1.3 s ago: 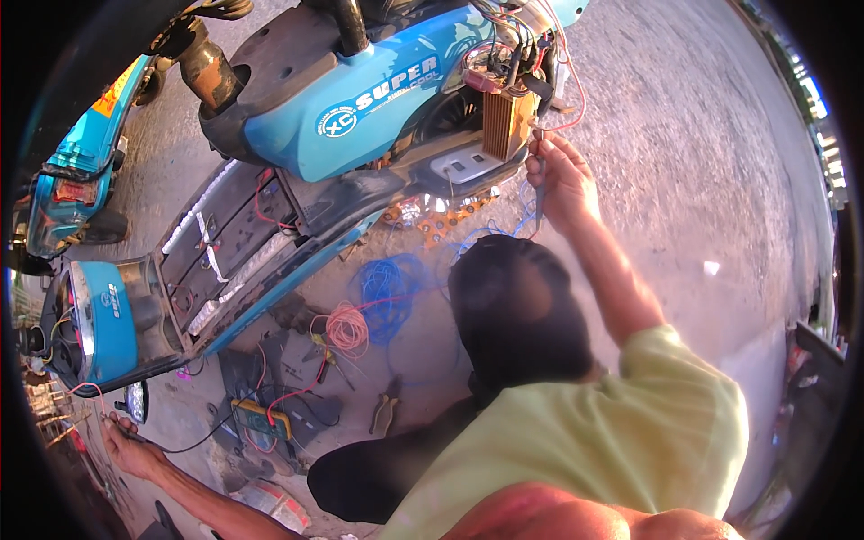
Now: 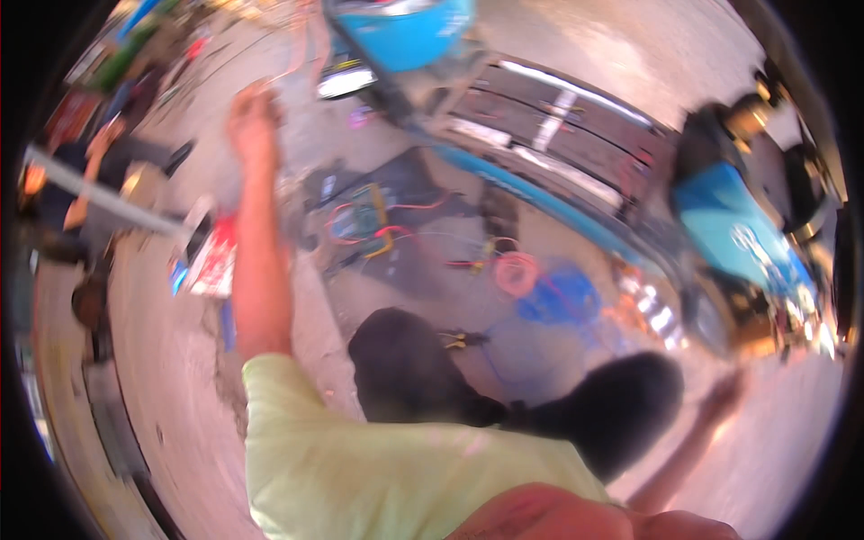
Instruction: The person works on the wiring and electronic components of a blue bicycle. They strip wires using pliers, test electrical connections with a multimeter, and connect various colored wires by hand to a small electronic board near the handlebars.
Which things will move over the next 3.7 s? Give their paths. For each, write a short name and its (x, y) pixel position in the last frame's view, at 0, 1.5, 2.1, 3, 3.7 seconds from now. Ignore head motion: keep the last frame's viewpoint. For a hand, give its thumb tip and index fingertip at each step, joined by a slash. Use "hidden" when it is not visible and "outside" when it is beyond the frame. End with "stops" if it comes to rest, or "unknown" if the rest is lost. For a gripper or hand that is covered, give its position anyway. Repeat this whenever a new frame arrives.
multimeter probe with black lead: hidden (257, 138) (259, 134) (261, 127) (320, 157)
colored wire bundle with white connector: (802, 310) (797, 283) (804, 275) hidden hidden
long thin pink wire: (294, 61) (271, 71) hidden hidden (293, 88)
left hand: (244, 108)/(247, 100) (249, 105)/(255, 100) (250, 125)/(253, 113) (248, 106)/(252, 105) (312, 134)/(318, 120)
right hand: (736, 366)/(737, 353) (749, 388)/(747, 383) (747, 402)/(747, 395) (769, 341)/(762, 335) (761, 335)/(755, 336)

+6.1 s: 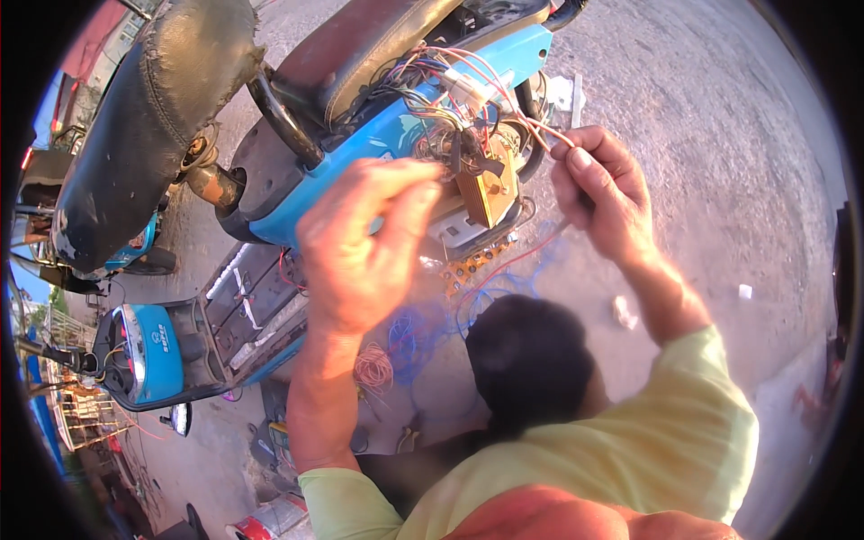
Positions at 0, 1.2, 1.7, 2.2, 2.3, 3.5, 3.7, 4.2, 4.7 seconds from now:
multimeter probe with red lead: (575, 213) (540, 190) hidden hidden hidden (561, 164) (554, 164) (563, 183) (559, 178)
colored wire bundle with white connector: (467, 92) (452, 90) (451, 77) (474, 91) (475, 95) (467, 78) (460, 70) (461, 71) (458, 64)
gold finned electronic box: (489, 190) (499, 215) (520, 207) (523, 178) (523, 180) (525, 174) (525, 172) (534, 203) (534, 199)
left hand: (429, 192)/(430, 176) (467, 180)/(466, 129) (458, 170)/(444, 137) (474, 158)/(450, 131) (475, 154)/(453, 126) (457, 149)/(445, 118) (460, 151)/(447, 122) (441, 159)/(431, 112) (481, 137)/(473, 103)
right hand: (574, 156)/(555, 158) (532, 107)/(520, 127) (560, 83)/(546, 114) (540, 117)/(550, 104) (540, 124)/(550, 110) (521, 103)/(522, 106) (516, 91)/(515, 88) (522, 99)/(525, 106) (547, 94)/(547, 94)

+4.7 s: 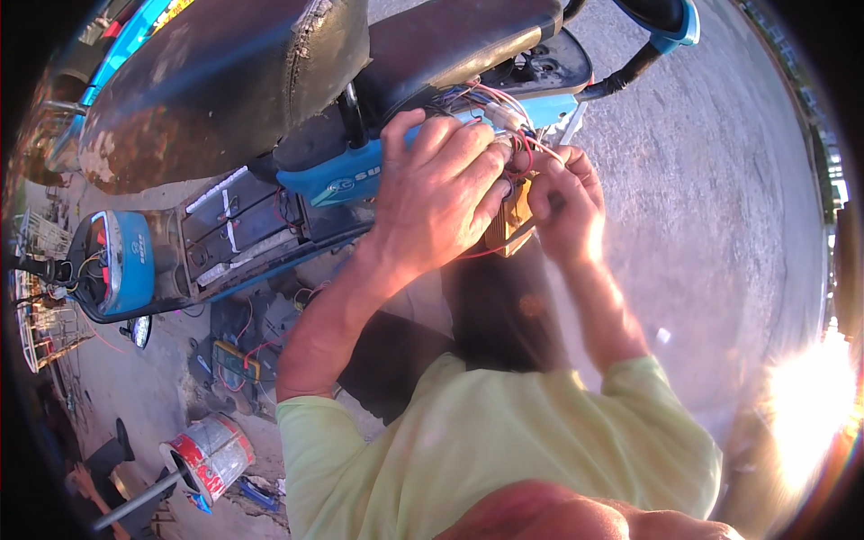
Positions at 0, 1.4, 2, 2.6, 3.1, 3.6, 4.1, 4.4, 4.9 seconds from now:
yellow and black pliers: (340, 379) (340, 379) (340, 379) (340, 379) (338, 386) (335, 393) (388, 229) (446, 196) (426, 201)
multimeter probe with red lead: (535, 220) (554, 240) (521, 254) (521, 254) (521, 254) (521, 254) hidden hidden hidden
colored wire bundle with white connector: (502, 117) (484, 126) (476, 123) (507, 118) (498, 119) (493, 125) (481, 124) (484, 128) (485, 129)
gold finned electronic box: (510, 220) (509, 209) (499, 208) (505, 201) (491, 224) (489, 225) (487, 227) hidden hidden
left hand: (496, 182)/(502, 160) (476, 177)/(477, 164) (480, 169)/(477, 158) (385, 277)/(360, 259) (351, 386)/(335, 372) (327, 388)/(331, 383) (397, 320)/(398, 288) (435, 255)/(441, 226) (401, 250)/(404, 215)
right hand: (553, 161)/(553, 161) (601, 202)/(575, 199) (586, 205)/(580, 196) (531, 148)/(528, 143) (504, 170)/(501, 151) (500, 170)/(494, 158) (489, 170)/(478, 159) (501, 171)/(491, 162) (495, 176)/(495, 173)

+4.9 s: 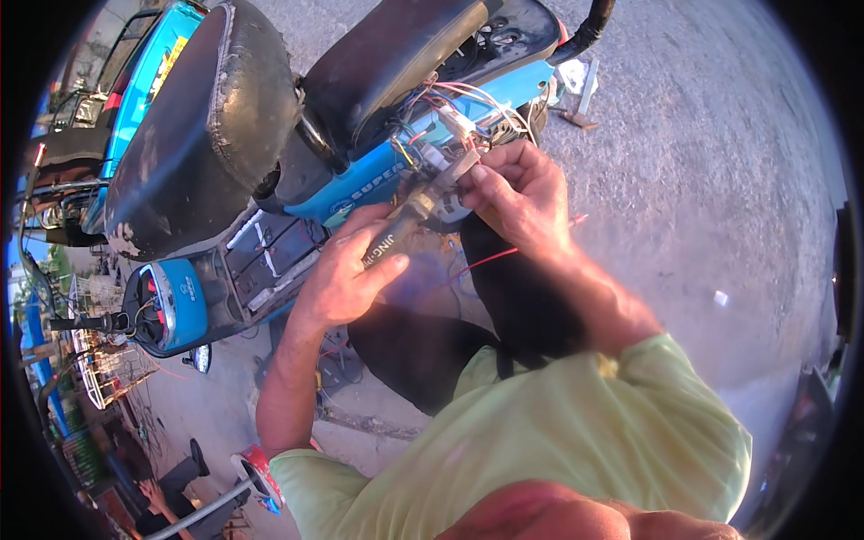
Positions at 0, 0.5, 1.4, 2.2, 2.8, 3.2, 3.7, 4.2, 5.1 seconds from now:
yellow and black pliers: (419, 207) (430, 188) (437, 181) (426, 177) (428, 190) (417, 175) (433, 191) (427, 182) (419, 194)
left hand: (401, 259)/(401, 224) (406, 242)/(405, 203) (386, 228)/(401, 179) (400, 249)/(416, 231) (393, 236)/(391, 213) (394, 245)/(410, 227) (403, 239)/(399, 207) (411, 241)/(397, 233) (406, 240)/(396, 206)
right hand: (477, 168)/(479, 164) (478, 169)/(472, 171) (475, 172)/(467, 178) (479, 166)/(479, 175) (475, 168)/(469, 180) (476, 167)/(468, 178) (473, 168)/(467, 183) (476, 169)/(469, 180) (471, 173)/(459, 180)

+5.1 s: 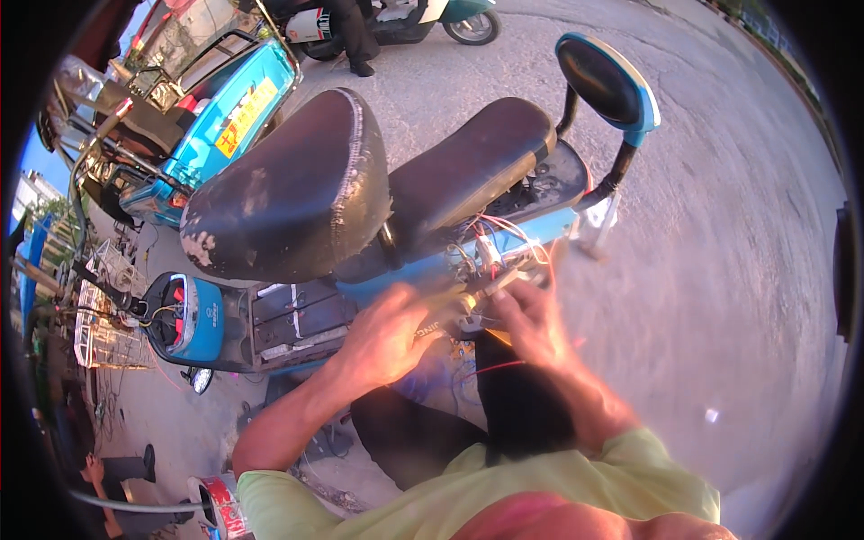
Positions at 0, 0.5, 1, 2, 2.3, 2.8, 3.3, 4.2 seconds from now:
left hand: (436, 337)/(434, 308) (446, 341)/(434, 333) (432, 335)/(436, 305) (427, 331)/(425, 318) (436, 346)/(432, 335) (441, 341)/(449, 301) (432, 342)/(424, 329) (448, 350)/(445, 338)

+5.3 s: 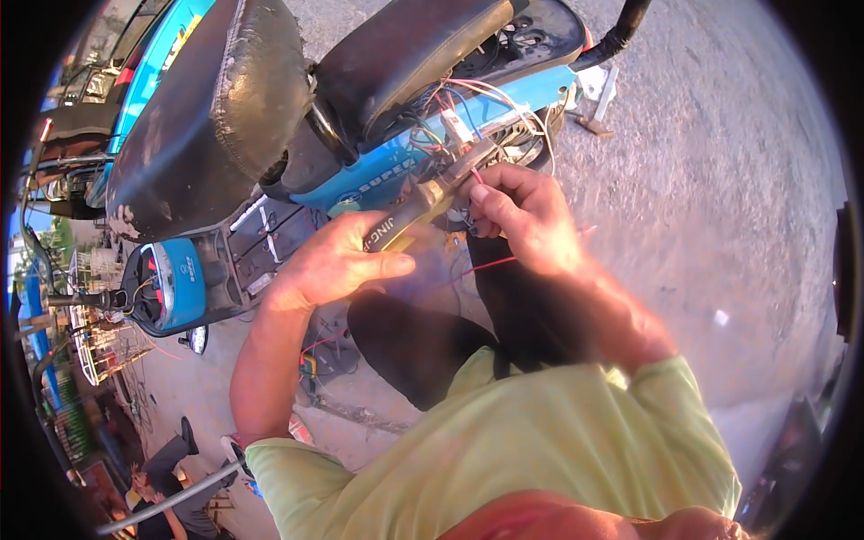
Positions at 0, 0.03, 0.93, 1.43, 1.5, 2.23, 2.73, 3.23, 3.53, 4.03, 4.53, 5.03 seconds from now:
yellow and black pliers: (429, 194) (430, 194) (440, 198) (448, 200) (448, 200) (449, 190) (446, 199) (447, 197) (425, 208) (428, 200) (440, 200) (453, 195)
left hand: (419, 265)/(426, 241) (419, 266)/(426, 241) (418, 253)/(425, 206) (424, 243)/(422, 209) (423, 248)/(419, 220) (415, 239)/(408, 209) (427, 254)/(426, 221) (425, 254)/(422, 222) (412, 272)/(419, 247) (417, 269)/(423, 240) (431, 258)/(429, 218) (437, 237)/(436, 206)
right hand: (473, 190)/(467, 199) (473, 189)/(466, 199) (483, 178)/(479, 186) (491, 174)/(480, 188) (486, 174)/(480, 190) (486, 163)/(490, 186) (492, 171)/(494, 183) (491, 172)/(486, 185) (464, 187)/(470, 190) (484, 179)/(478, 190) (487, 177)/(489, 180) (499, 172)/(494, 186)

